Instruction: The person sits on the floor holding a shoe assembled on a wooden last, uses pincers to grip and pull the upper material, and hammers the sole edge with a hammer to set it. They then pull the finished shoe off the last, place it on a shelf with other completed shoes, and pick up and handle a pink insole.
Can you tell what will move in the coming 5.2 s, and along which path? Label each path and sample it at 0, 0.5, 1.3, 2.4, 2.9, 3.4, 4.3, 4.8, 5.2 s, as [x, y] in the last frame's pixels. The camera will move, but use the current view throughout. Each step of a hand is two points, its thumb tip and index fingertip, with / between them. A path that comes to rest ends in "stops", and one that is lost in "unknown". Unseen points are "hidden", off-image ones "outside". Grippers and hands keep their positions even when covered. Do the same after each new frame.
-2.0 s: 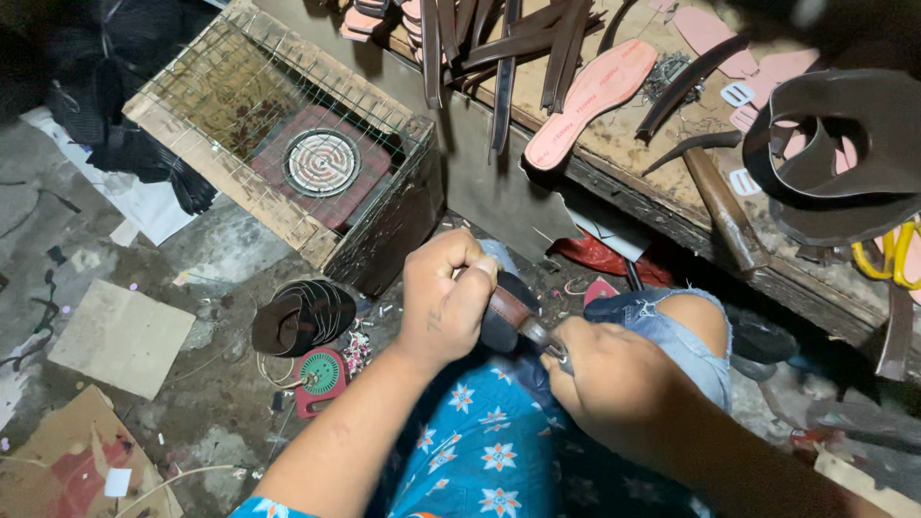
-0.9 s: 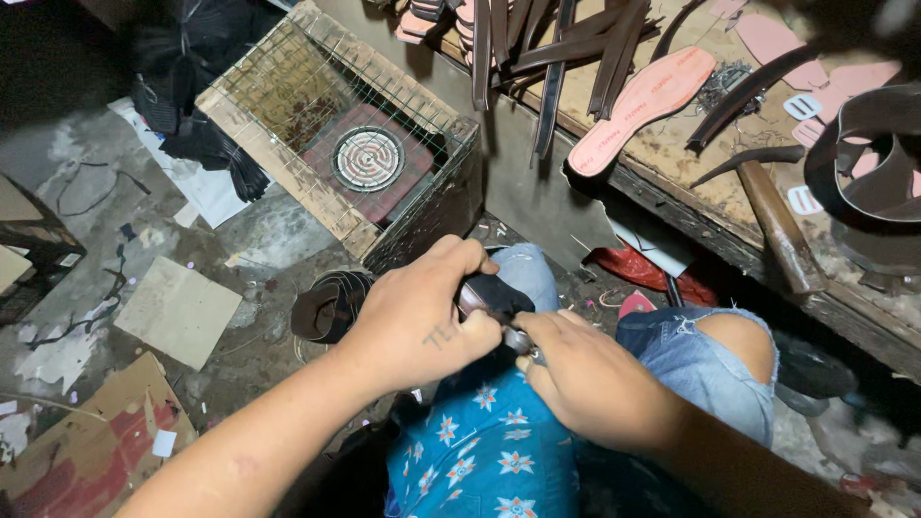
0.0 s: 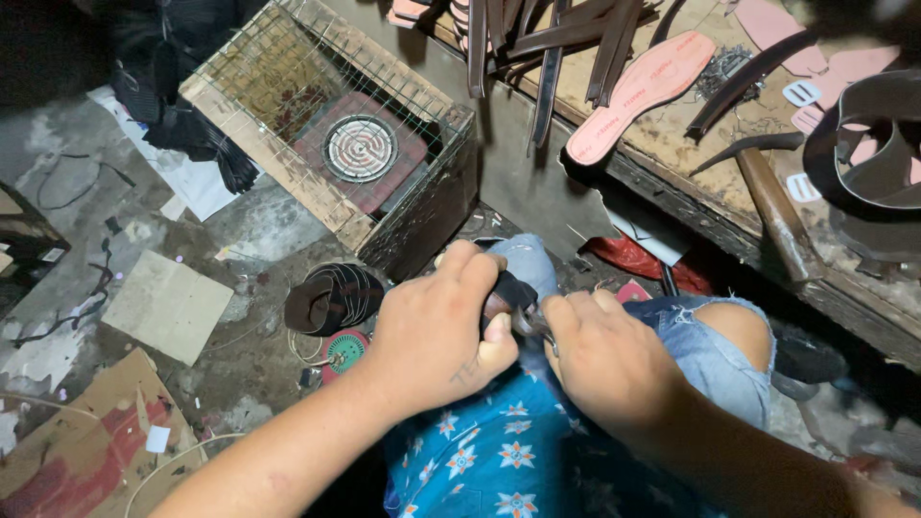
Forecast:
black shoe on wooden last: [508, 298] [499, 294] [503, 291] [499, 296] [496, 298] [484, 301] [477, 297] [470, 300] [459, 300]
metal pincers: [544, 331] [529, 311] [531, 313] [529, 315] [521, 318] [506, 327] [496, 329] [483, 334] [476, 331]
left hand: [503, 326]/[496, 271] [494, 305]/[501, 261] [507, 301]/[507, 258] [493, 311]/[495, 270] [485, 314]/[492, 277] [477, 311]/[477, 279] [467, 305]/[461, 275] [460, 304]/[437, 273] [442, 316]/[429, 270]
right hand: [546, 348]/[552, 314] [552, 324]/[529, 278] [560, 336]/[561, 315] [527, 341]/[541, 313] [515, 349]/[536, 323] [496, 349]/[521, 322] [481, 353]/[511, 329] [470, 360]/[497, 337] [467, 356]/[489, 343]

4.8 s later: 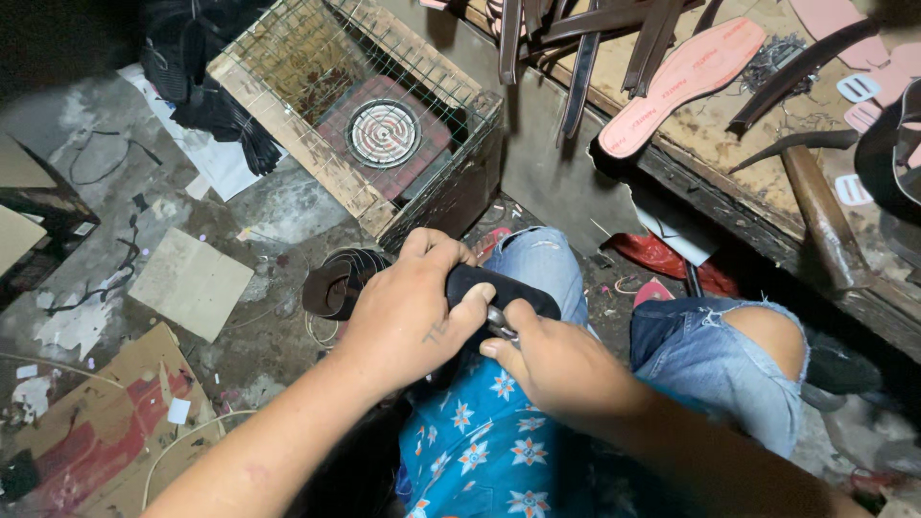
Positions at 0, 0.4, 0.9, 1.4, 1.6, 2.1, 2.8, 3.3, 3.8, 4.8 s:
black shoe on wooden last: [494, 292] [482, 292] [484, 297] [598, 321] [612, 327] [616, 332] [612, 328] [621, 312] [631, 310] [607, 308]
wooden-handled cobbler's hammer: [816, 199] [816, 199] [816, 199] [816, 199] [816, 199] [810, 189] [655, 341] [655, 309] [762, 364] [680, 278]
left hand: [483, 296]/[460, 263] [464, 308]/[452, 260] [472, 296]/[449, 269] [536, 300]/[525, 285] [556, 297]/[543, 286] [566, 304]/[541, 296] [573, 303]/[551, 280] [568, 335]/[569, 265] [567, 330]/[564, 261] [568, 335]/[571, 268]
right hand: [490, 353]/[518, 331] [486, 349]/[509, 336] [479, 356]/[498, 331] [666, 464]/[654, 408] [721, 374]/[727, 337] [792, 238]/[829, 200] [648, 385]/[667, 343] [648, 355]/[659, 324] [662, 353]/[683, 339] [672, 322]/[687, 294]

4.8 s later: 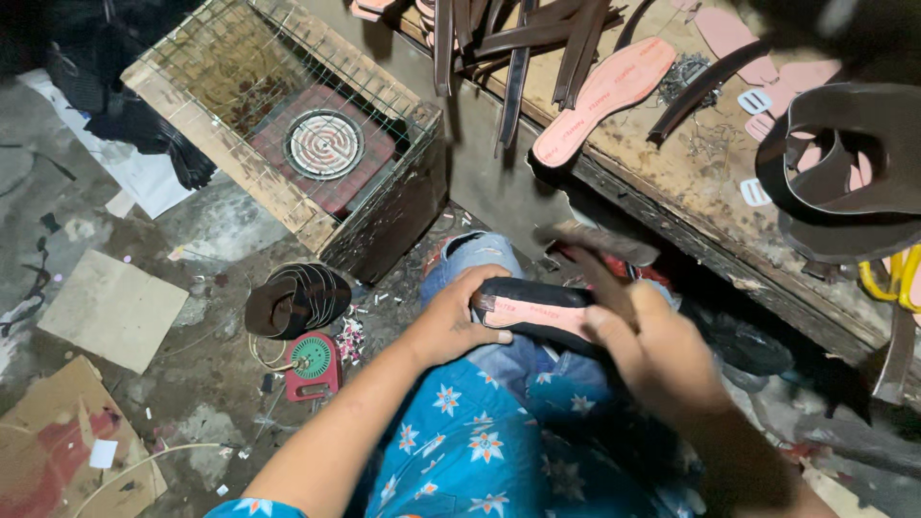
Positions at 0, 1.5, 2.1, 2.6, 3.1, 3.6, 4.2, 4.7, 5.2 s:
black shoe on wooden last: [547, 312] [587, 371] [613, 359] [618, 351] [624, 348] [625, 350] [629, 357] [629, 365] [590, 374]
metal pincers: hidden [688, 394] [664, 366] [655, 358] [658, 357] [668, 367] [674, 379] [662, 392] [610, 407]
wooden-handled cobbler's hammer: [607, 281] [722, 197] stops
left hand: [511, 340]/[511, 275] [620, 340]/[636, 291] [639, 365]/[654, 300] [644, 355]/[658, 309] [651, 351]/[662, 315] [655, 352]/[663, 320] [655, 367]/[667, 338] [638, 375]/[660, 347] [591, 391]/[613, 354]
right hand: [605, 323]/[618, 295] [675, 412]/[681, 386] [672, 392]/[669, 376] [668, 379]/[673, 369] [659, 378]/[668, 371] [656, 384]/[666, 370] [657, 399]/[673, 393] [649, 418]/[653, 384] [627, 420]/[637, 411]

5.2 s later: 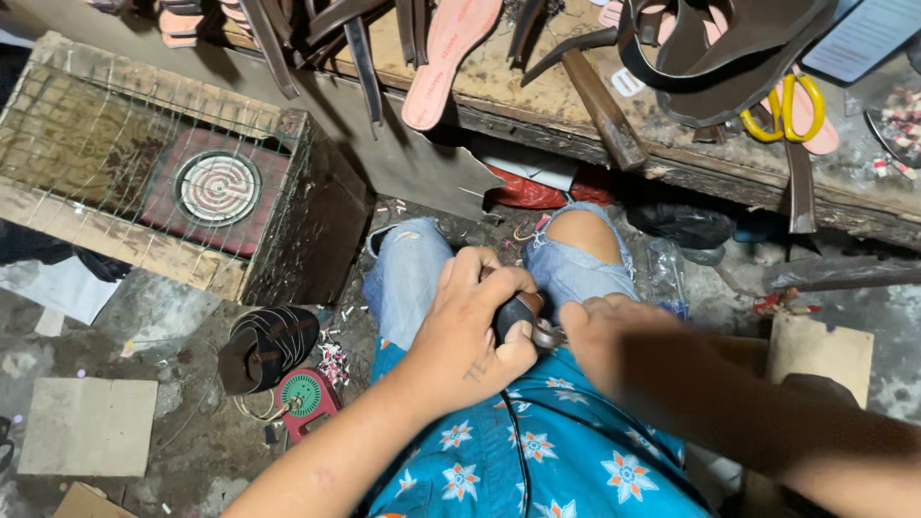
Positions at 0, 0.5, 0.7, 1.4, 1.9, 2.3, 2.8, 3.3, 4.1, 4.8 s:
black shoe on wooden last: [515, 317] [500, 324] [498, 310] [547, 262] [479, 268] [490, 269] [485, 265] [487, 261] [484, 262] [497, 243]
metal pincers: [553, 338] [543, 342] [547, 344] [599, 378] stops
wooden-handled cobbler's hammer: [596, 95] [596, 95] [596, 95] [592, 91] [681, 182] [768, 355] [609, 285] [629, 284] [631, 257] [676, 237]
left hand: [522, 332]/[531, 289] [508, 338]/[505, 285] [503, 326]/[496, 273] [536, 296]/[588, 227] [540, 299]/[535, 222] [544, 300]/[540, 238] [543, 297]/[531, 233] [542, 288]/[542, 223] [541, 290]/[541, 226] [511, 280]/[482, 207]
right hand: [577, 344]/[584, 331] [554, 355]/[552, 333] [551, 370]/[550, 332] [601, 162]/[632, 113] [667, 262]/[652, 226] [675, 336]/[659, 334] [615, 322]/[635, 311] [622, 315]/[648, 304] [638, 306]/[654, 299] [669, 277]/[681, 214]

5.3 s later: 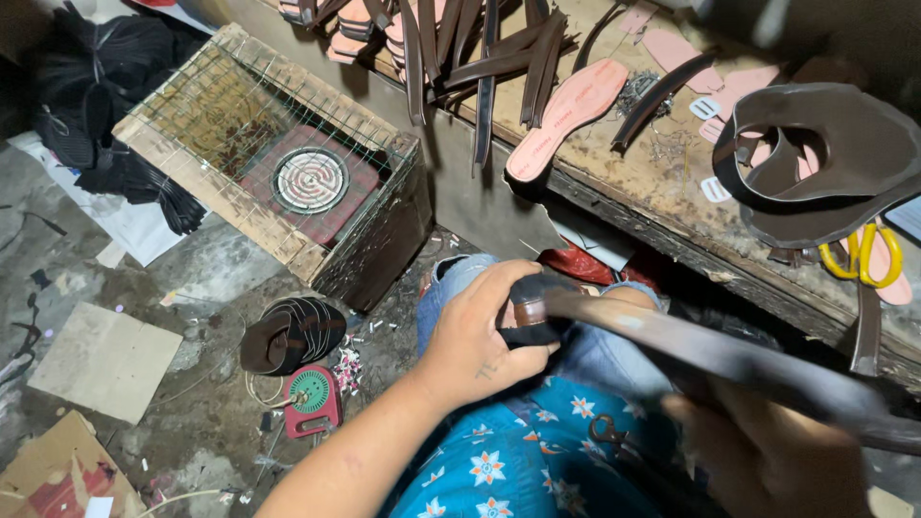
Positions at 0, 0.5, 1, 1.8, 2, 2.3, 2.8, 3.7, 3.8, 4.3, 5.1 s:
black shoe on wooden last: [535, 311] [510, 317] [493, 309] [460, 342] [497, 288] [532, 292] [548, 307] [552, 293] [508, 273] [488, 309] [496, 266]
wooden-handled cobbler's hammer: [705, 377] [697, 369] [672, 320] [553, 312] [593, 290] [605, 310] [603, 312] [660, 299] [688, 315] [651, 349] [679, 220]
left hand: [551, 347]/[539, 271] [531, 349]/[513, 274] [496, 359]/[486, 254] [407, 249]/[458, 268] [413, 245]/[440, 242] [458, 238]/[488, 249] [479, 242]/[487, 255] [537, 290]/[513, 251] [535, 288]/[504, 238] [524, 335]/[490, 266] [499, 294]/[494, 239]
right hand: [666, 401]/[674, 346] [663, 404]/[674, 339] [663, 370]/[674, 291] [560, 364]/[564, 301] [578, 343]/[591, 304] [616, 373]/[622, 336] [605, 368]/[612, 367] [646, 341]/[639, 316] [665, 361]/[655, 325] [654, 402]/[658, 342] [686, 265]/[699, 213]

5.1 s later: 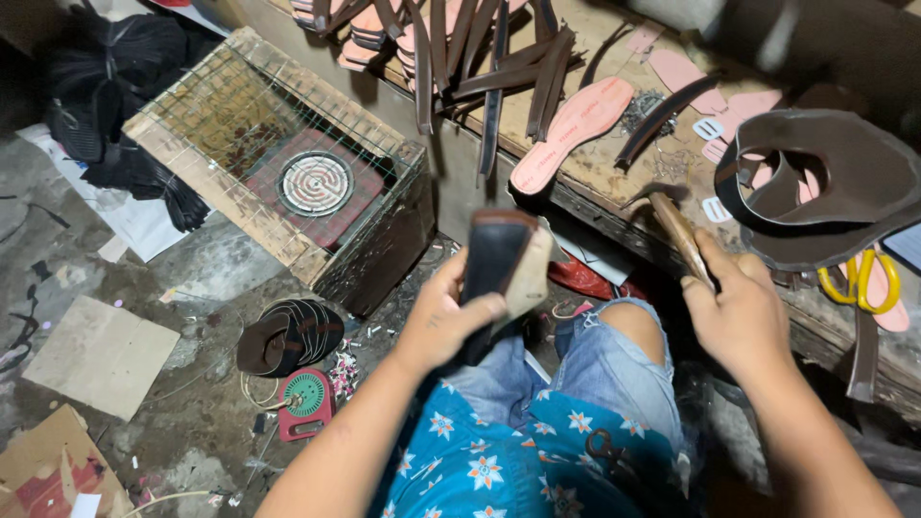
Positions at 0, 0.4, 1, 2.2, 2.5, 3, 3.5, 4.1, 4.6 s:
black shoe on wooden last: [501, 276] [458, 326] [519, 347] [547, 337] [534, 318] [530, 343] [442, 276] [456, 289] [473, 305]
metal pincers: [622, 460] [622, 460] [622, 460] [622, 460] [622, 460] hidden hidden [539, 404] [511, 380]
wooden-handled cobbler's hammer: [682, 237] [688, 217] [688, 224] stops
left hand: [503, 304]/[499, 250] [405, 268]/[484, 262] [490, 298]/[549, 306] [517, 333]/[479, 249] [462, 284]/[438, 234] [479, 355]/[492, 308] [447, 272]/[425, 216] [438, 275]/[458, 230] [413, 262]/[501, 264]
right hand: [687, 282]/[702, 231] [692, 258]/[702, 223] [594, 281]/[568, 233] [633, 363]/[575, 350] [638, 355]/[584, 340] [575, 337]/[572, 292] [607, 454]/[617, 421] [532, 434]/[501, 401] [501, 379]/[467, 364]

